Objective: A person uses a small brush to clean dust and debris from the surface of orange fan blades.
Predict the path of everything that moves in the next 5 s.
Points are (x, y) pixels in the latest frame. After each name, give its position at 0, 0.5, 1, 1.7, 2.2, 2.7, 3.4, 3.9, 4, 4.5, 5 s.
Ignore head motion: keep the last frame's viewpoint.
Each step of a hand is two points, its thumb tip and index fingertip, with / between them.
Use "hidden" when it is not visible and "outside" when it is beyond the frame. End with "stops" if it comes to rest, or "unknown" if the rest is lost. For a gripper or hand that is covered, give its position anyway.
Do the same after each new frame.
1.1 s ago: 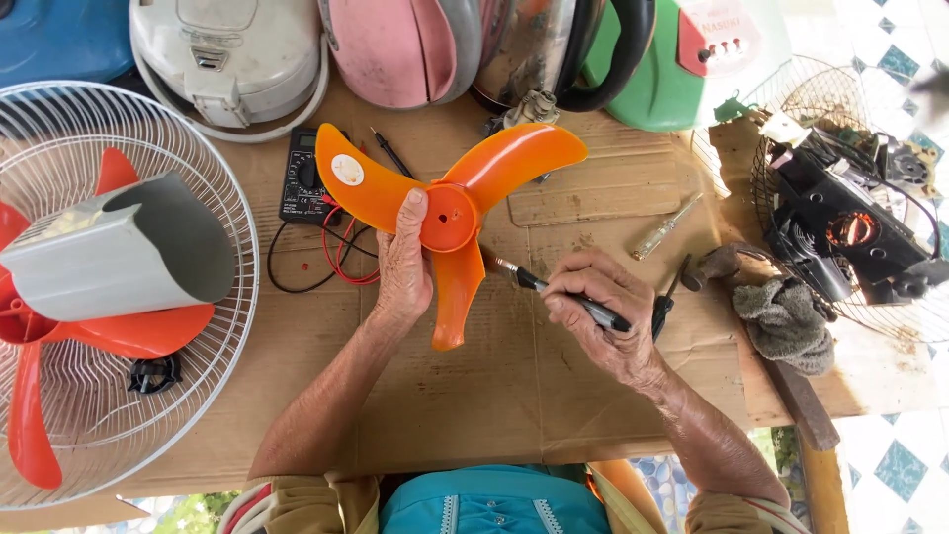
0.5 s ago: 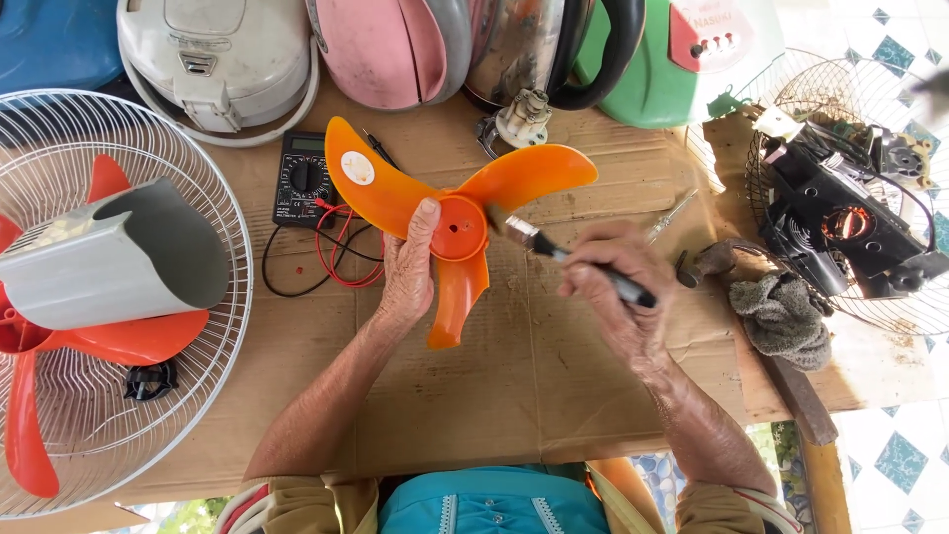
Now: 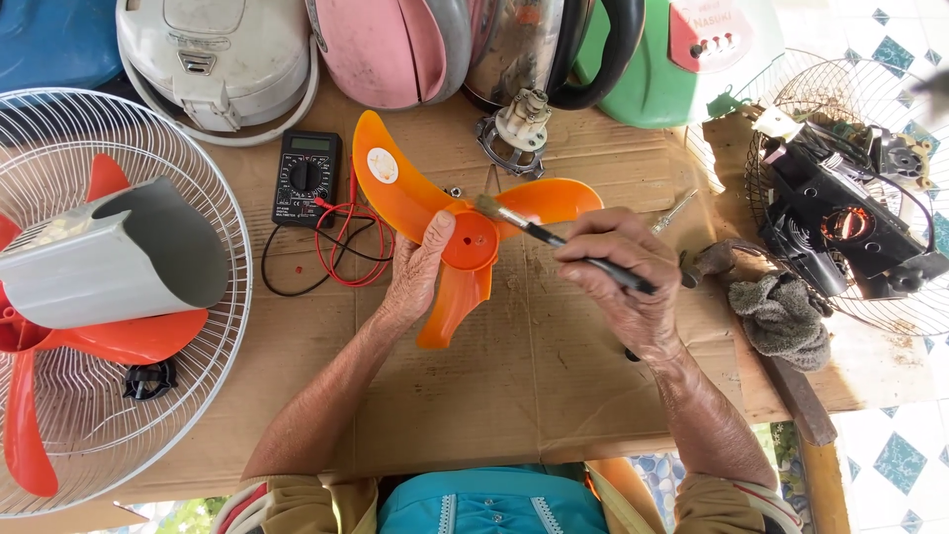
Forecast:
orange three-blade fan propeller: (469, 240) (464, 240) (447, 236) (459, 239) (455, 239) (455, 241) (449, 237) (456, 240) stops
small black-handled brush: (566, 248) (587, 284) (645, 240) (546, 266) (606, 263) (606, 240) (681, 219) (675, 217) (622, 243) stops
left hand: (440, 212)/(454, 201) (435, 200)/(454, 204) (436, 206)/(433, 200) (446, 204)/(444, 198) (442, 204)/(443, 205) (444, 201)/(442, 208) (425, 201)/(429, 206) (444, 197)/(444, 209) (457, 200)/(456, 210) (452, 191)/(449, 209) (448, 206)/(449, 210)
right hand: (563, 266)/(563, 255) (586, 299)/(580, 301) (679, 244)/(656, 261) (555, 273)/(556, 275) (617, 258)/(611, 275) (612, 238)/(607, 253) (693, 222)/(671, 244) (692, 213)/(670, 234) (642, 231)/(628, 250) (654, 229)/(632, 251) (646, 232)/(627, 254)

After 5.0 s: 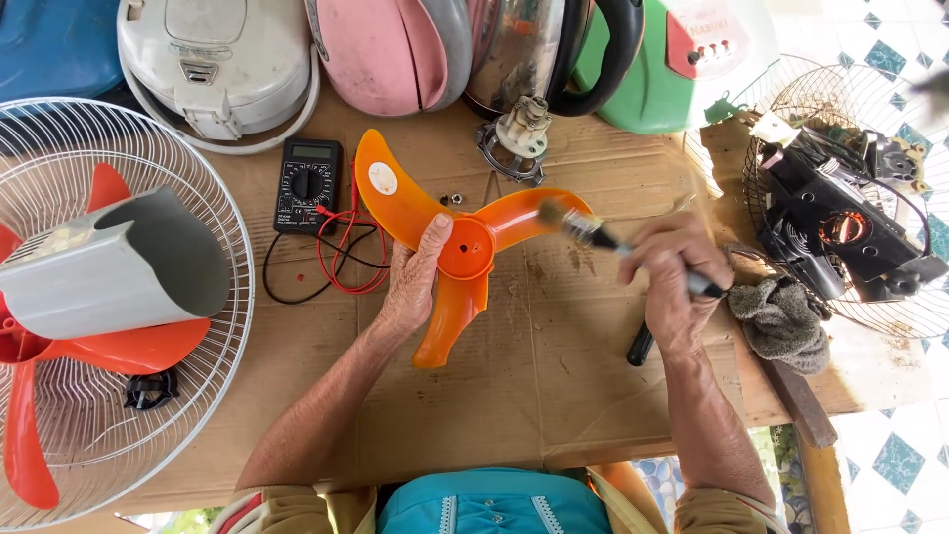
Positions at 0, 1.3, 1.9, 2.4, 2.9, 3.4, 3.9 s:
orange three-blade fan propeller: (464, 248) (512, 248) (519, 298) (513, 294) (504, 299) (517, 311) (515, 307)
small black-handled brush: (627, 252) (566, 291) (626, 120) (565, 253) (613, 255) (552, 282) (612, 274)
left hand: (451, 213)/(451, 218) (498, 220)/(524, 225) (524, 324)/(539, 290) (531, 339)/(539, 295) (523, 342)/(530, 298) (521, 344)/(529, 310) (529, 350)/(539, 307)
right hand: (648, 239)/(629, 260) (565, 282)/(568, 297) (619, 125)/(614, 141) (572, 238)/(577, 242) (595, 257)/(595, 260) (547, 307)/(546, 301) (604, 293)/(602, 279)

